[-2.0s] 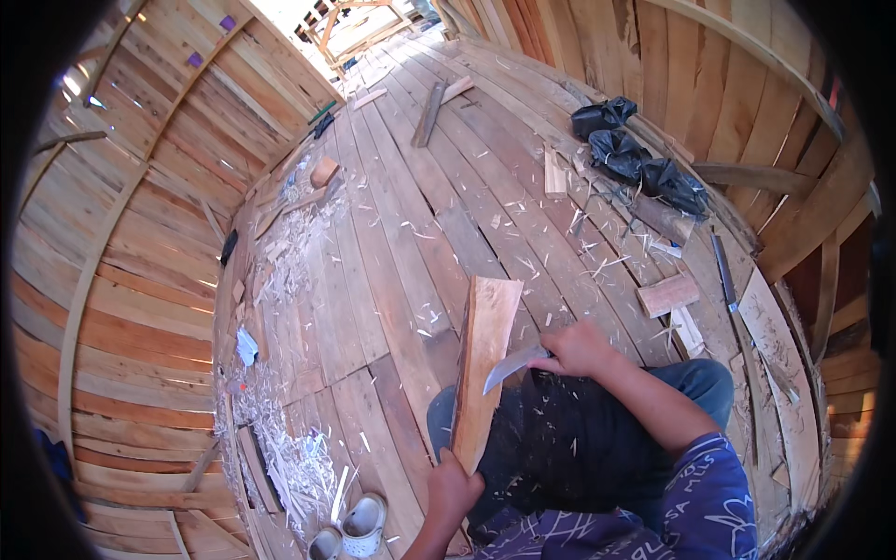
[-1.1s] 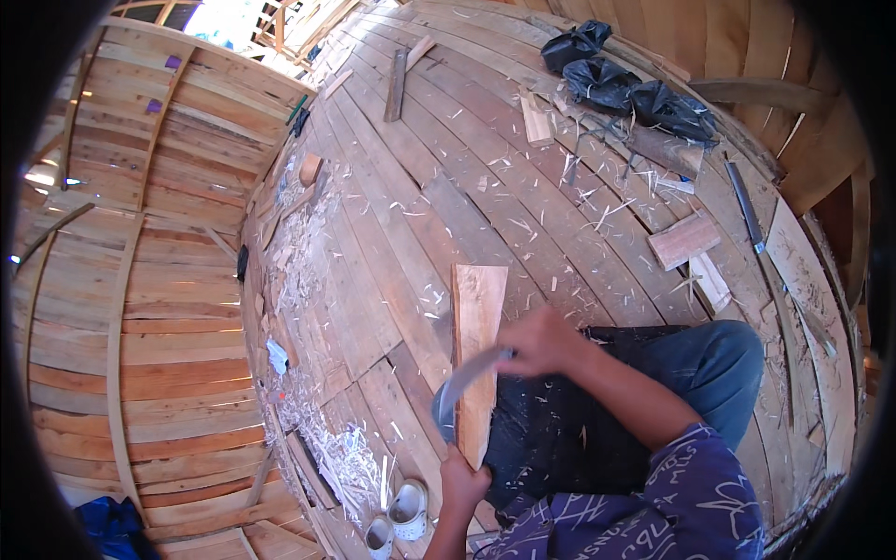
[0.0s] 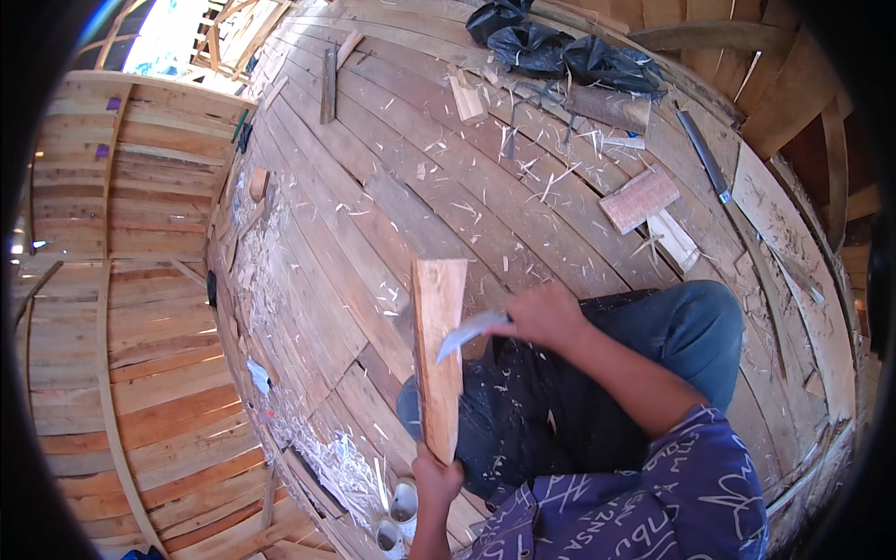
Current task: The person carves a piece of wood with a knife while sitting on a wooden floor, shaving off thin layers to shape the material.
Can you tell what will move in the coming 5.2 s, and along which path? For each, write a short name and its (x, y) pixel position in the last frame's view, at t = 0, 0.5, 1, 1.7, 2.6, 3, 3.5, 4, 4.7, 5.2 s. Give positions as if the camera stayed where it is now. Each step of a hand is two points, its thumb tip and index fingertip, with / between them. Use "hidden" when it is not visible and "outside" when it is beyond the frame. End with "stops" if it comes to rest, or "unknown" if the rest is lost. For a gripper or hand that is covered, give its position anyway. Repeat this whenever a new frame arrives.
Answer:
wood plank with bark edge: (438, 357) (423, 346) (437, 348) (450, 341) (448, 342) (458, 341) (457, 340) (463, 333) (460, 339) (481, 341)
curved carving knife: (479, 325) (478, 284) (462, 364) (470, 368) (492, 277) (494, 283) (494, 293) (521, 210) (527, 262) (522, 263)
right hand: (488, 338)/(525, 318) (488, 296)/(523, 289) (477, 376)/(503, 351) (481, 378)/(508, 351) (505, 281)/(530, 271) (493, 300)/(522, 283) (507, 311)/(536, 288) (523, 240)/(550, 234) (517, 274)/(533, 265) (539, 323)/(539, 312)

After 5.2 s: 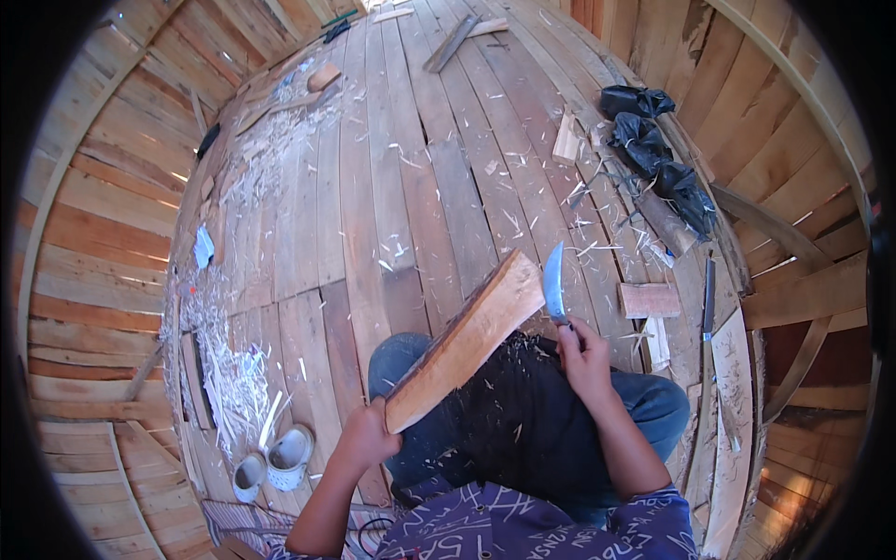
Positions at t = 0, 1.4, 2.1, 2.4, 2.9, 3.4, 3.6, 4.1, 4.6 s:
curved carving knife: (554, 294) (510, 346) (506, 342) (504, 343) (517, 329) (523, 322) (500, 344) (508, 344) (500, 353)
right hand: (543, 349)/(542, 340) (534, 363)/(524, 369) (525, 370)/(518, 374) (526, 367)/(514, 376) (543, 348)/(528, 356) (522, 368)/(517, 372) (518, 372)/(516, 378) (524, 367)/(523, 392) (519, 376)/(535, 383)

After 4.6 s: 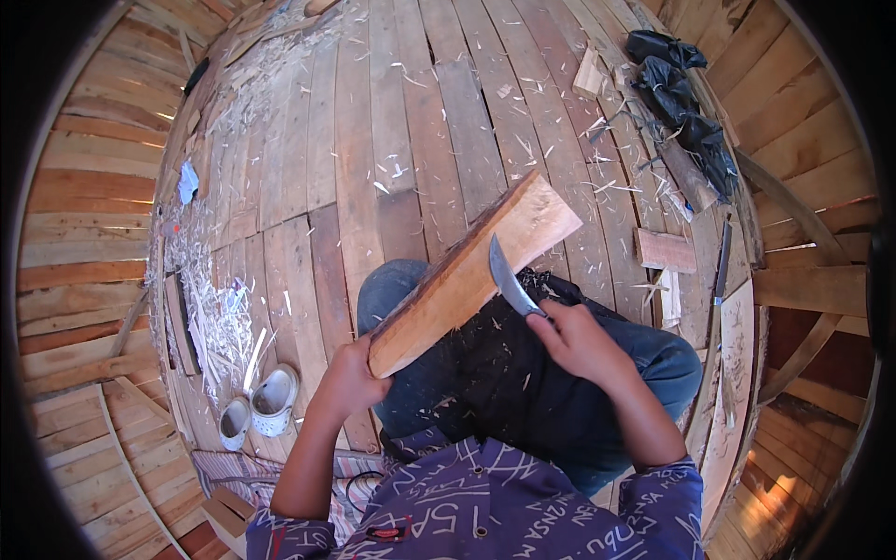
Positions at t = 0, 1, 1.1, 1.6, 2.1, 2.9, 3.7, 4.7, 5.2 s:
curved carving knife: (511, 288) (497, 332) (525, 279) (549, 261) (567, 253) (532, 288) (590, 253) (537, 289) (545, 278)
right hand: (532, 317)/(547, 326) (523, 366)/(527, 357) (534, 323)/(539, 314) (550, 310)/(561, 306) (559, 294)/(565, 288) (543, 317)/(543, 305) (566, 302)/(572, 303) (535, 341)/(540, 331) (538, 311)/(545, 303)

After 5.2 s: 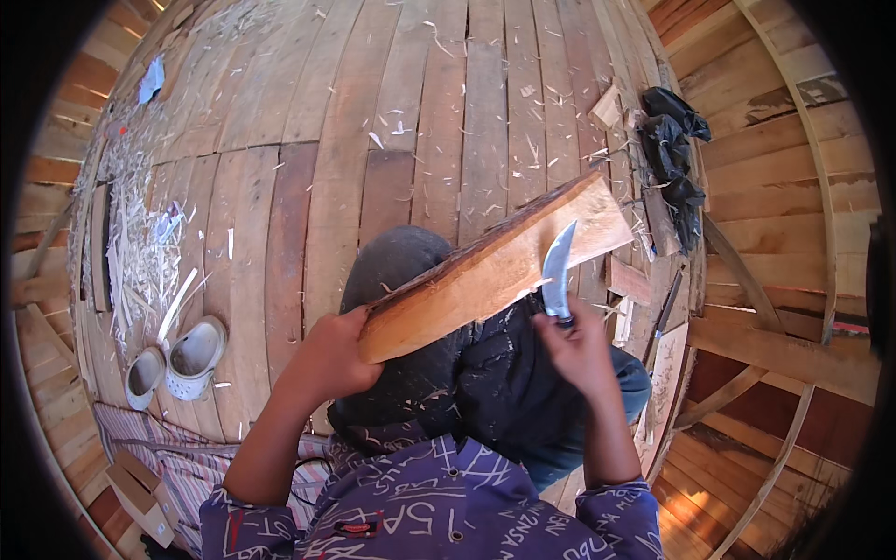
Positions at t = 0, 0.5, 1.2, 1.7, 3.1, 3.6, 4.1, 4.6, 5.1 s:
curved carving knife: (556, 283) (558, 286) (547, 299) (538, 298) (535, 291) (555, 277) (534, 296) stops
right hand: (543, 312)/(549, 306) (551, 316)/(556, 316) (527, 349)/(548, 344) (527, 337)/(529, 329) (531, 327)/(536, 325) (523, 332)/(549, 333) (513, 349)/(524, 342) (525, 350)/(536, 344) (518, 348)/(524, 335)

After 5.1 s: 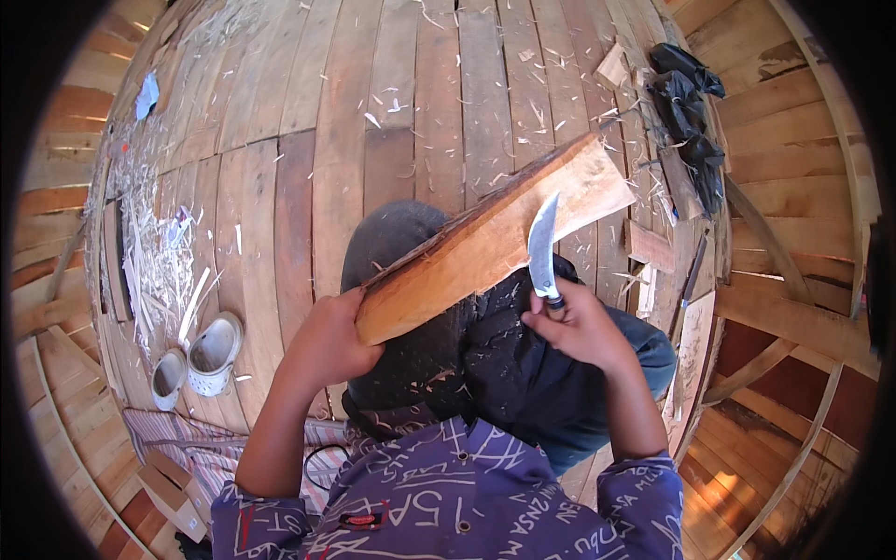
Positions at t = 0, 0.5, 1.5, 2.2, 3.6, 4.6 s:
curved carving knife: (542, 263) (540, 266) (535, 287) (637, 240) (573, 250) (535, 284)
left hand: (375, 340)/(369, 310) (374, 340)/(368, 308) (375, 336)/(365, 307) (372, 345)/(366, 311) (373, 342)/(365, 314) (360, 350)/(366, 308)
right hand: (525, 323)/(531, 309) (537, 322)/(540, 305) (559, 323)/(566, 296) (595, 302)/(608, 271) (567, 304)/(571, 282) (565, 320)/(546, 311)

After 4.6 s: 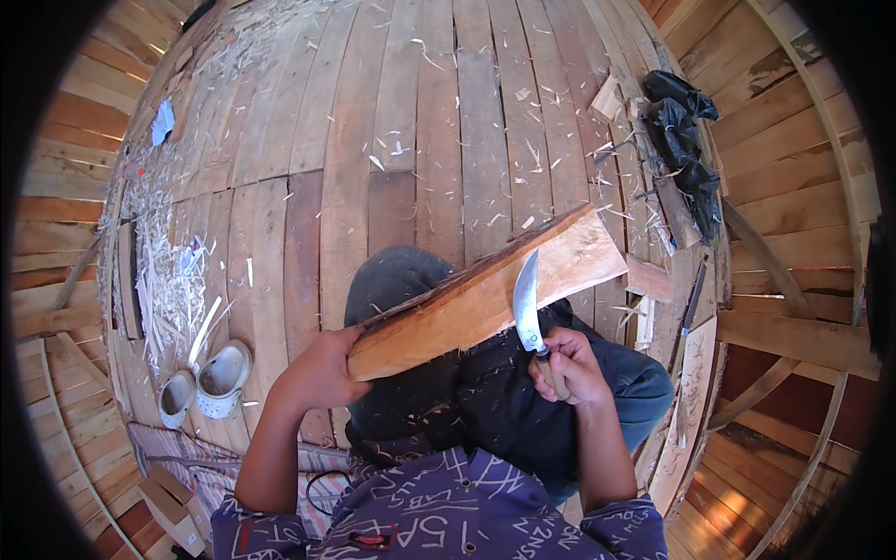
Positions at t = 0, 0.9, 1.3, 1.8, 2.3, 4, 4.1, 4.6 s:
wood plank with bark edge: (487, 297) (487, 286) (488, 295) (485, 282) (481, 277) (491, 278) stops
curved carving knife: (528, 321) (558, 278) (524, 301) (560, 298) (509, 317) (520, 301) (580, 282) (607, 277)
right hand: (557, 355)/(539, 347) (555, 317)/(559, 297) (528, 347)/(521, 333) (566, 338)/(529, 347) (495, 383)/(494, 370) (540, 336)/(549, 324) (552, 330)/(564, 316) (556, 324)/(566, 318)

